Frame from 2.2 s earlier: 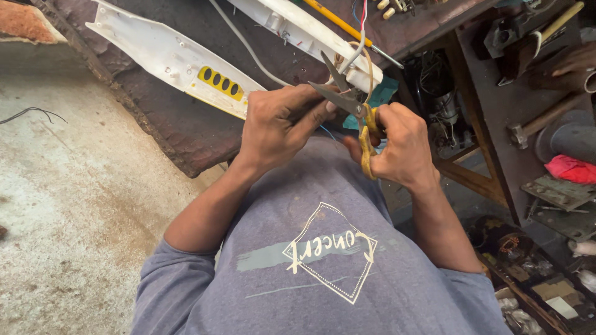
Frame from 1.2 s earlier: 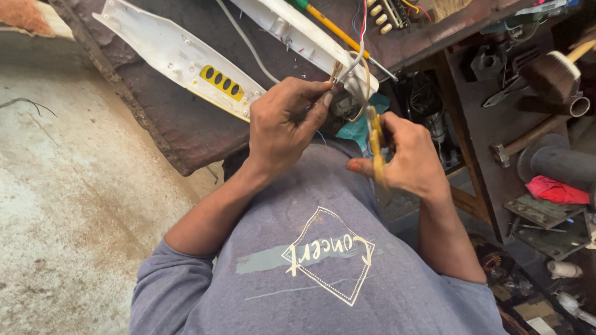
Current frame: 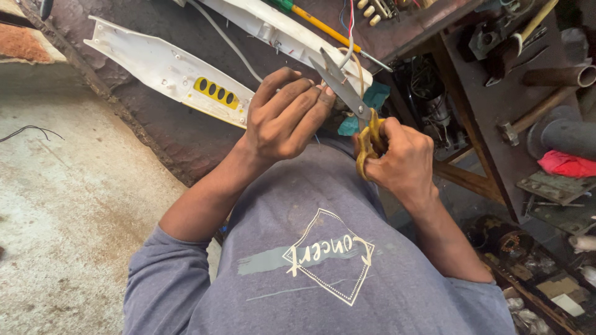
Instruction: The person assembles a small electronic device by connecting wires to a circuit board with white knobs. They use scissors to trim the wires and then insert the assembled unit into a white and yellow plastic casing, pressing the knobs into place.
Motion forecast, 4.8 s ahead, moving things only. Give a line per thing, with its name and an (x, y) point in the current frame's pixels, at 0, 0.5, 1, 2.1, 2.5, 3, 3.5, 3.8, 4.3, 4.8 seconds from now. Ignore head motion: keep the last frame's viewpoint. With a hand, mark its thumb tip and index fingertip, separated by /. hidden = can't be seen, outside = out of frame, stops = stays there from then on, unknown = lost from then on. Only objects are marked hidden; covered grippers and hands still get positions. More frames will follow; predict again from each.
yellow-handled scissors: (363, 116) outside outside stops
thin electrical wires: (328, 88) (324, 94) (359, 94) (358, 99) (352, 106) (351, 110) (352, 105) (363, 98) (343, 74) (335, 98)
left hand: (327, 95)/(330, 86) (322, 93)/(318, 79) (349, 100)/(345, 86) (345, 106)/(344, 92) (348, 109)/(347, 96) (349, 108)/(350, 97) (346, 107)/(344, 98) (347, 101)/(347, 90) (243, 53)/(229, 24) (219, 92)/(213, 113)
right hand: (354, 141)/(379, 137) (431, 5)/(450, 5) (367, 98)/(363, 74) (369, 83)/(362, 100) (355, 106)/(368, 95) (366, 101)/(381, 89) (368, 99)/(378, 95) (376, 95)/(375, 102) (322, 84)/(322, 73) (343, 98)/(342, 86)

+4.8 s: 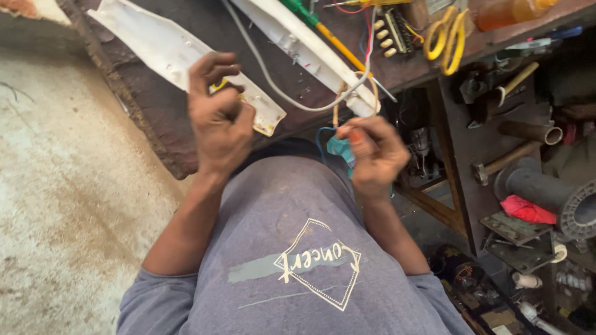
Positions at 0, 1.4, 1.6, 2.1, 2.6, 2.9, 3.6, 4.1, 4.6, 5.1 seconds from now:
switch circuit board with four white knobs: (392, 33) (374, 50) (313, 63) (181, 87) (214, 90) (217, 87) (203, 78) stops
thin electrical wires: (337, 127) (355, 123) (319, 125) (288, 117) (284, 110) stops
left hand: (244, 103)/(235, 122) (366, 90)/outside (311, 104)/(290, 13) (204, 113)/(137, 50) (219, 113)/(201, 61) (226, 113)/(207, 57) (154, 224)/(154, 205) (163, 261)/(167, 253) (144, 223)/(147, 217) (146, 197)/(150, 193)
right hand: (357, 132)/(358, 121) (361, 135)/(365, 125) (316, 143)/(318, 132) (313, 116)/(306, 112) (303, 158)/(314, 125) (332, 169)/(332, 166) (280, 232)/(283, 212) (290, 236)/(287, 228) (276, 218)/(272, 208) (173, 78)/(165, 64)

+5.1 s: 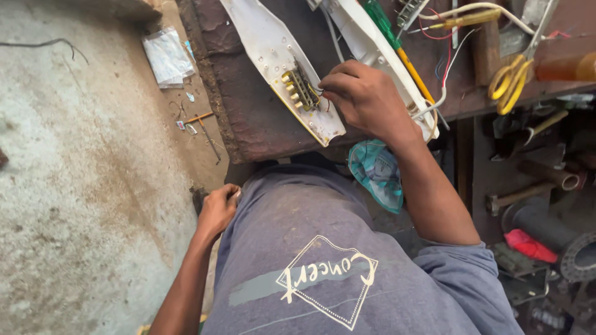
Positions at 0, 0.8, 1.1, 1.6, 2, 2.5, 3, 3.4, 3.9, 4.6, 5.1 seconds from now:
switch circuit board with four white knobs: (301, 88) (338, 135) (335, 155) (351, 167) (371, 163) (383, 168) (447, 159) (450, 142) (462, 156) (446, 172) (411, 141)
left hand: (238, 191)/(239, 186) (320, 137)/(335, 119) (325, 158)/(341, 138) (339, 168)/(360, 150) (366, 164)/(381, 148) (373, 147)/(393, 166) (355, 124)/(350, 113) (418, 183)/(415, 176) (416, 183)/(414, 177) (483, 190)/(486, 145) (420, 142)/(420, 102)
right hand: (325, 95)/(323, 83) (375, 149)/(378, 142) (378, 173)/(370, 162) (393, 166)/(387, 156) (452, 151)/(448, 140) (415, 170)/(420, 160) (483, 166)/(501, 165) (487, 155)/(500, 145) (507, 160)/(519, 166) (487, 172)/(488, 153) (496, 153)/(477, 139)

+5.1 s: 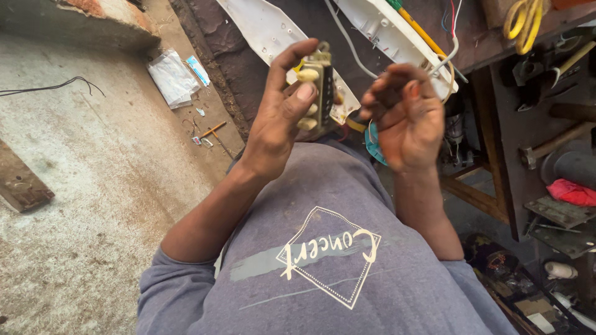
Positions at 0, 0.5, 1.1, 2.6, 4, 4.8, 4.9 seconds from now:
switch circuit board with four white knobs: (315, 93) (304, 85) (320, 90) (358, 56) (344, 84) (314, 106) (313, 105)
white and yellow plastic casing: (272, 39) (272, 39) (272, 39) (317, 58) (292, 107) (283, 80) (283, 80)
left hand: (304, 88)/(309, 47) (313, 108)/(279, 58) (331, 112)/(337, 87) (328, 27)/(324, 26) (289, 113)/(292, 99) (277, 103)/(278, 106) (275, 103)/(277, 105)
right hand: (410, 92)/(391, 82) (335, 120)/(338, 93) (336, 119)/(349, 96) (383, 74)/(379, 81) (373, 100)/(365, 107) (331, 127)/(335, 114) (331, 128)/(337, 112)

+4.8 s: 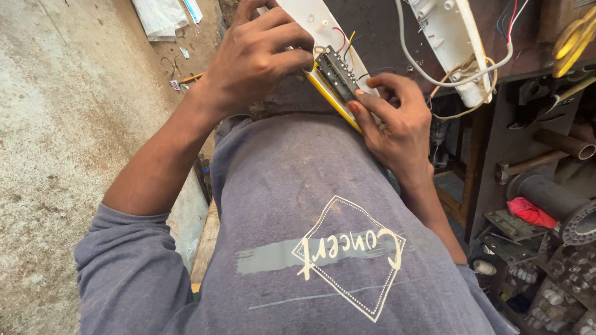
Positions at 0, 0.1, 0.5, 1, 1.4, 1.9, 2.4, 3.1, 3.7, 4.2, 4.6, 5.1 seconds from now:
switch circuit board with four white knobs: (339, 77) (340, 76) (349, 81) (353, 83) (359, 87) (375, 41) (371, 75) (376, 108) (385, 108) (388, 110) (396, 117) (378, 145)
white and yellow plastic casing: (319, 37) (318, 37) (331, 40) (336, 49) (346, 44) outside outside (391, 37) (403, 46) (408, 50) (418, 55) (418, 53)
left hand: (301, 63)/(300, 67) (300, 63)/(299, 66) (307, 76)/(312, 71) (303, 70)/(307, 72) (307, 76)/(317, 75) (327, 19)/(345, 19) (366, 40)/(384, 35) (371, 95)/(372, 78) (387, 94)/(386, 61) (391, 94)/(388, 68) (400, 106)/(394, 72) (368, 121)/(371, 102)
right hand: (352, 106)/(360, 93) (353, 108)/(365, 91) (331, 115)/(355, 74) (439, 80)/(452, 63) (351, 133)/(373, 98) (379, 104)/(404, 70) (386, 123)/(384, 75) (386, 140)/(381, 95) (383, 132)/(385, 90) (385, 134)/(388, 90) (394, 140)/(394, 91) (375, 168)/(420, 112)

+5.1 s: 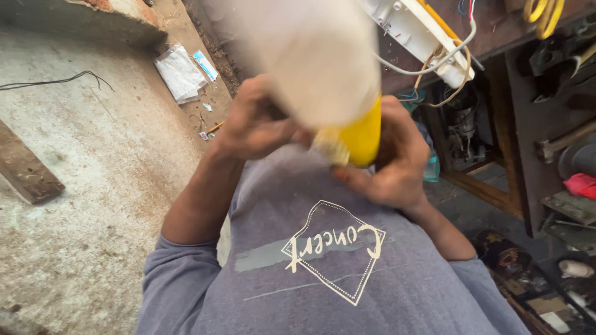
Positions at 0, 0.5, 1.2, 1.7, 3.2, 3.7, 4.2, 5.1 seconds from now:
switch circuit board with four white knobs: (331, 147) (327, 238) (328, 229) (328, 223) (321, 154) (327, 146) (331, 126) (344, 125)
white and yellow plastic casing: (317, 65) (273, 282) (280, 283) (277, 280) (265, 83) (291, 76) (305, 77) (321, 77)
left hand: (308, 129)/(317, 111) (288, 254)/(293, 246) (292, 255)/(305, 242) (294, 242)/(315, 229) (298, 145)/(299, 118) (304, 129)/(306, 111) (310, 100)/(315, 82) (330, 104)/(336, 83)
right hand: (334, 168)/(360, 109) (370, 215)/(395, 200) (354, 208)/(383, 180) (349, 210)/(376, 181) (336, 170)/(344, 111) (348, 162)/(342, 105) (357, 140)/(340, 95) (350, 141)/(344, 91)

